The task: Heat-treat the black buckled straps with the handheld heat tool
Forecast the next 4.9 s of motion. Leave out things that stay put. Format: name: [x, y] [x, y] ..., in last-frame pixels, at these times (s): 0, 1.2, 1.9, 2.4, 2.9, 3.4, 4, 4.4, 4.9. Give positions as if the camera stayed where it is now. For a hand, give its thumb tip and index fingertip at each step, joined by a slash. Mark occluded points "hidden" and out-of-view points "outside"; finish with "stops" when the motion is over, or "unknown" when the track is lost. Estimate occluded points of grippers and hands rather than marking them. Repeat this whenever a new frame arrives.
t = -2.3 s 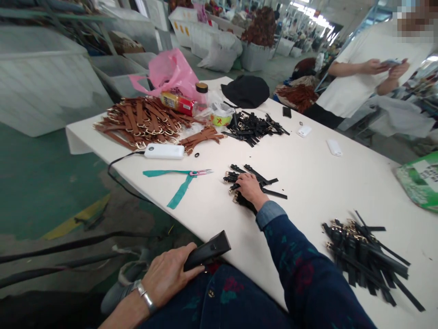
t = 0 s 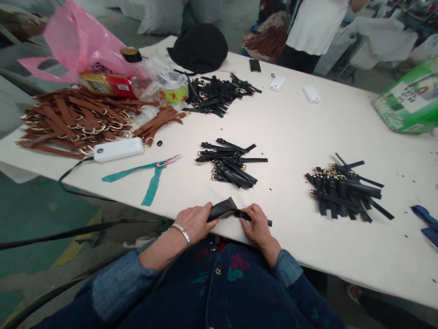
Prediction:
black handheld heat tool: [220, 210] [218, 211] [230, 222] [230, 224] [229, 223] [209, 216] [213, 217] [210, 214] [210, 214]
left hand: [218, 219]/[209, 212] [215, 223]/[206, 217] [227, 234]/[219, 231] [226, 236]/[218, 233] [226, 236]/[219, 233] [206, 227]/[196, 223] [210, 231]/[200, 225] [206, 227]/[197, 223] [207, 227]/[197, 221]
right hand: [244, 220]/[241, 212] [242, 221]/[242, 212] [247, 227]/[246, 207] [247, 226]/[246, 207] [248, 226]/[245, 208] [243, 224]/[242, 214] [243, 224]/[238, 215] [243, 221]/[237, 211] [234, 218]/[234, 211]

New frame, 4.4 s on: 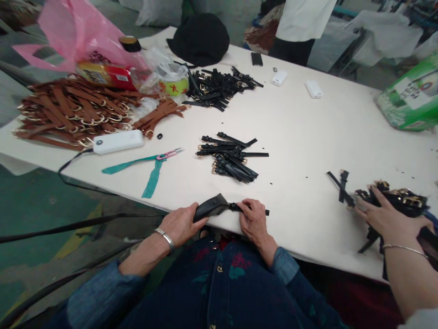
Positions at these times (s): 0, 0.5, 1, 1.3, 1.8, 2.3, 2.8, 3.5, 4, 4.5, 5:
black handheld heat tool: [210, 207] [211, 206] [212, 209] [217, 203] [214, 205] [209, 209] [215, 207] [220, 201] [220, 205] [218, 207] [214, 202]
left hand: [207, 218]/[198, 215] [207, 219]/[198, 213] [209, 221]/[200, 215] [213, 216]/[203, 211] [211, 218]/[200, 214] [205, 221]/[197, 216] [212, 219]/[203, 212] [217, 212]/[209, 205] [217, 217]/[209, 211] [212, 217]/[205, 211] [211, 214]/[203, 208]
right hand: [243, 214]/[237, 204] [234, 211]/[234, 204] [234, 211]/[235, 203] [235, 211]/[235, 204] [237, 210]/[235, 210] [236, 201]/[235, 204] [240, 199]/[237, 200] [243, 212]/[241, 204] stops

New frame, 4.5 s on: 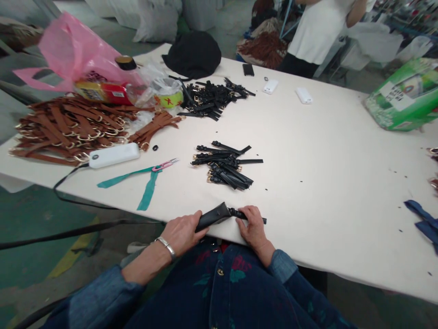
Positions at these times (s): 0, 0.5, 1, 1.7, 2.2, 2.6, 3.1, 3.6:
black handheld heat tool: [213, 217] [209, 212] [216, 203] [209, 208] [206, 224] [208, 232] [220, 230] [228, 225]
black buckled strap: [246, 217] [245, 216] [244, 216] [244, 216] [244, 222] [246, 223] [249, 223] [251, 225]
left hand: [207, 228]/[200, 222] [206, 224]/[198, 218] [213, 216]/[203, 211] [205, 220]/[195, 216] [201, 235]/[193, 232] [202, 246]/[196, 239] [214, 244]/[206, 237] [223, 238]/[214, 230]
right hand: [240, 220]/[238, 211] [240, 220]/[239, 210] [240, 219]/[239, 211] [240, 219]/[239, 212] [243, 225]/[235, 221] [244, 229]/[237, 221] [243, 228]/[241, 213] [243, 229]/[242, 213]

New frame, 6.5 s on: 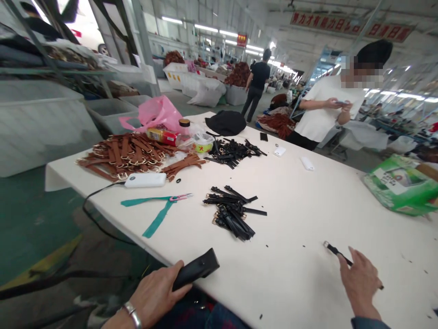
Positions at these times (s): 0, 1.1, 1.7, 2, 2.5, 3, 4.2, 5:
black handheld heat tool: [196, 270] [192, 271] [196, 264] [192, 271] [206, 264] [221, 262] [216, 265] [214, 265]
black buckled strap: [351, 265] [356, 256] stops
black buckled strap: hidden [232, 231] [232, 231] [230, 233] [241, 274] [246, 275] stops
small pile of black buckled straps: [233, 212] [245, 218] [267, 229] stops
left hand: [187, 284]/[185, 271] [181, 288]/[181, 273] [190, 278]/[183, 271] [182, 285]/[177, 280] [198, 277]/[195, 265] [214, 273]/[208, 264] [209, 277]/[202, 270] [208, 281]/[201, 272]
right hand: [336, 253]/[342, 242] [235, 227]/[239, 205] [243, 232]/[246, 214] [226, 235]/[227, 233] [236, 276]/[235, 264] [240, 270]/[236, 269] [241, 270]/[239, 265] [242, 264]/[240, 270]

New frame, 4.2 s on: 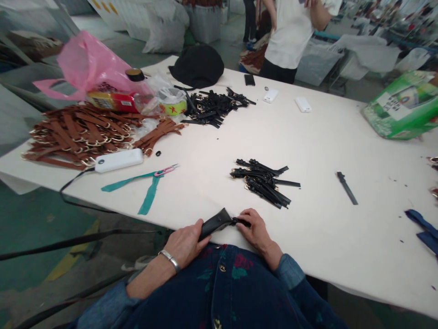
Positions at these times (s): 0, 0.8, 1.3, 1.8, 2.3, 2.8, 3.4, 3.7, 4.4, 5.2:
black handheld heat tool: [214, 224] [213, 224] [213, 224] [227, 225] [234, 222] [233, 221] [233, 216] [226, 213] [222, 213] [219, 215]
left hand: [209, 236]/[203, 231] [209, 238]/[202, 232] [209, 238]/[203, 231] [220, 237]/[215, 229] [227, 235]/[222, 225] [226, 232]/[222, 223] [227, 228]/[222, 220] [222, 225]/[216, 218] [217, 225]/[211, 219] [214, 226]/[209, 221]
right hand: [240, 222]/[238, 218] [240, 217]/[240, 221] [241, 219]/[242, 221] [245, 217]/[244, 220] [247, 214]/[245, 217] [251, 227]/[251, 223] [251, 225]/[248, 221] [253, 224]/[249, 220] [240, 217]/[246, 216] [244, 215]/[242, 217]

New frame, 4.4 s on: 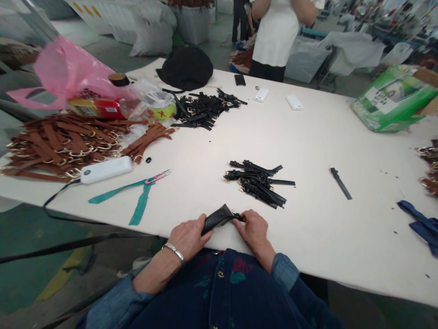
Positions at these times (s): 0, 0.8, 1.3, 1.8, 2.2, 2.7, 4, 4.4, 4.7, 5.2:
black handheld heat tool: [216, 218] [214, 220] [218, 220] [219, 218] [211, 224] [208, 225] [203, 227] [203, 226] [199, 226] [203, 224]
black buckled strap: [246, 219] [244, 219] [245, 219] [245, 219] [242, 219] [240, 219] [239, 219] stops
left hand: [212, 231]/[205, 226] [209, 233]/[203, 227] [213, 232]/[208, 225] [213, 231]/[208, 223] [205, 237]/[200, 230] [203, 239]/[198, 232] [198, 240]/[193, 234] stops
right hand: [236, 221]/[242, 219] [240, 218]/[238, 220] [241, 219]/[238, 224] [241, 219]/[238, 224] [240, 220]/[241, 222] [236, 214]/[236, 219] [246, 223]/[242, 219] [236, 221]/[233, 219] [234, 220]/[237, 219] [231, 220]/[232, 217]

